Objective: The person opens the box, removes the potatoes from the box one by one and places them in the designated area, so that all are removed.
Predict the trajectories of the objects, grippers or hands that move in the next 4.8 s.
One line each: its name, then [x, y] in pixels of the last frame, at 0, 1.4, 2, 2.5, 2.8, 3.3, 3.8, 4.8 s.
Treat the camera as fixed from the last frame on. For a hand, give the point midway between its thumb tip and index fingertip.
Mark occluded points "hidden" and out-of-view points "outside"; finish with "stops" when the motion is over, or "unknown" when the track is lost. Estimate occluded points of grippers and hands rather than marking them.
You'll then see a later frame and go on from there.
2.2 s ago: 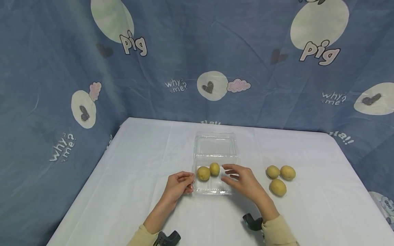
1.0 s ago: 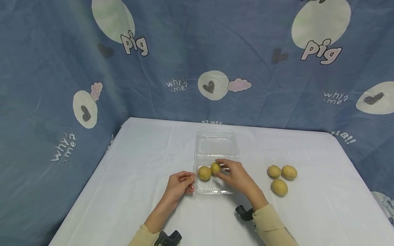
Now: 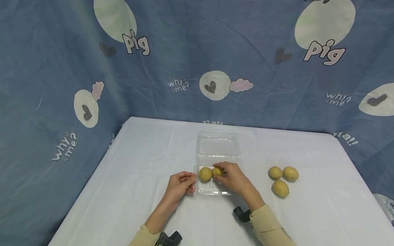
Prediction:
small yellow potato: [217, 172] [224, 178] [232, 179] [238, 182] [242, 183] [245, 187] [250, 189] [255, 195]
right hand: [207, 171] [214, 176] [222, 177] [228, 180] [232, 181] [235, 184] [240, 186] [245, 192]

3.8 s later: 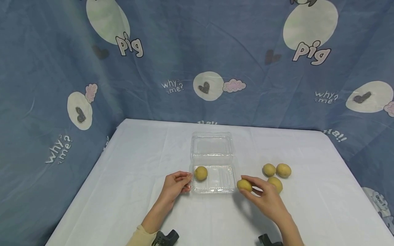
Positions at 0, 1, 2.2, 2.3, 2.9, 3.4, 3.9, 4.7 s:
small yellow potato: [244, 186] [249, 192] [262, 196] [263, 197] [269, 197] [274, 198] [279, 198] [285, 195]
right hand: [234, 183] [240, 189] [253, 194] [254, 194] [259, 194] [265, 195] [270, 193] [275, 190]

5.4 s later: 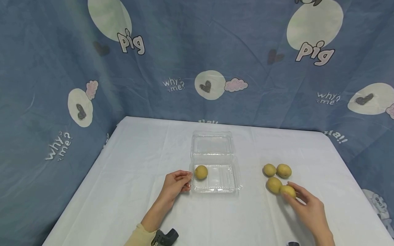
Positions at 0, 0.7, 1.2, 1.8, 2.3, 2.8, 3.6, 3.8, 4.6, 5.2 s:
small yellow potato: [288, 192] [290, 188] [290, 185] stops
right hand: [279, 187] [282, 183] [282, 181] [281, 180] [280, 180] [280, 179] [288, 185] [289, 188] [282, 195] [271, 194]

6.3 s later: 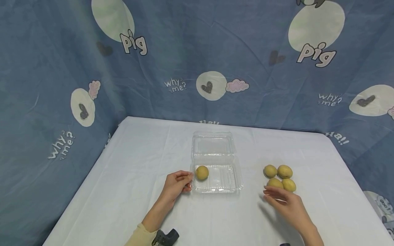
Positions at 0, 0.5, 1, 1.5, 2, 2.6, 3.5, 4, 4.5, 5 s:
right hand: [258, 191] [255, 189] [250, 187] [243, 184] [235, 179] [229, 178] [220, 177] [217, 177] [213, 177] [208, 177]

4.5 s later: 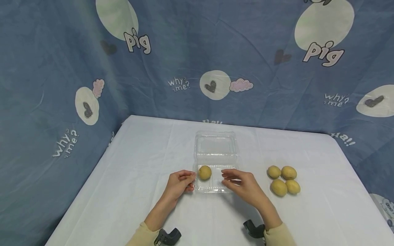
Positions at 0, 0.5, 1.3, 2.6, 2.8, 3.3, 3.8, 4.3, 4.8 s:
right hand: [216, 177] [211, 177] [204, 172] [197, 167] [197, 169] [196, 172] [196, 172] [199, 171] [200, 172]

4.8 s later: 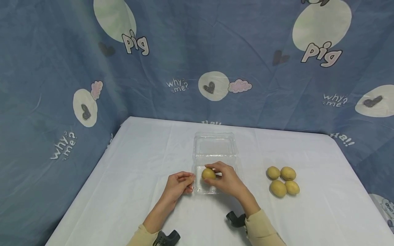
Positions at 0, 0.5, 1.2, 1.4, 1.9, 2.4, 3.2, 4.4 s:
round yellow potato: [208, 176] [212, 176] [216, 177] [218, 178] [222, 180] [228, 181] [234, 183] [245, 187]
right hand: [199, 173] [203, 174] [207, 176] [209, 177] [213, 178] [219, 179] [224, 181] [236, 185]

